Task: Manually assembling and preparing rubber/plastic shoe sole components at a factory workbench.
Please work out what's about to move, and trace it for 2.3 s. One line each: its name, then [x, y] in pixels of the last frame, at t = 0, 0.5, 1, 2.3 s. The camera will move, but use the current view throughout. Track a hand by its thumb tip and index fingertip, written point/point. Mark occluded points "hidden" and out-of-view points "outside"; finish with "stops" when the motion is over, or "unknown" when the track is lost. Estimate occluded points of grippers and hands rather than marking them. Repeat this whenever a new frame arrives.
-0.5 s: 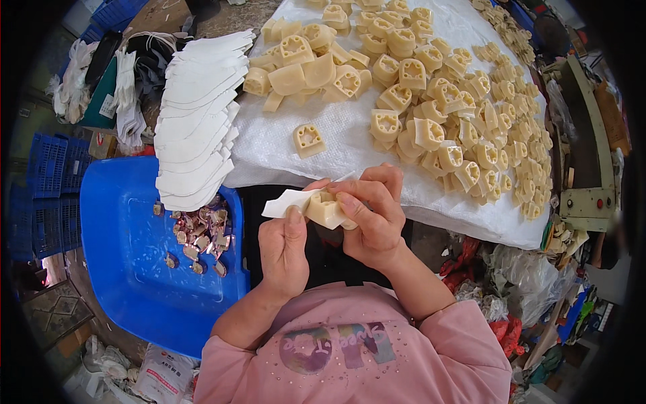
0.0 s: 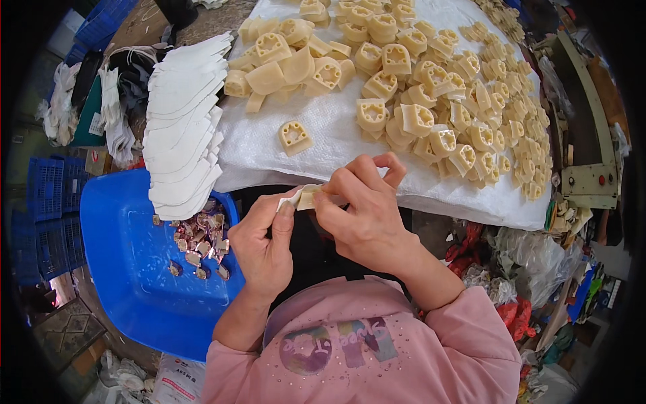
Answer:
beige plastic shoe heel: [313, 197] [325, 200] [328, 229] [339, 209]
white heel cover piece: [289, 201] [309, 192] hidden [350, 216]
left hand: [286, 202]/[295, 193] [302, 214]/[299, 187] [326, 213]/[312, 218] [323, 214]/[325, 213]
right hand: [331, 213]/[327, 212] [331, 202]/[326, 198] [325, 232]/[323, 223] [351, 204]/[335, 194]

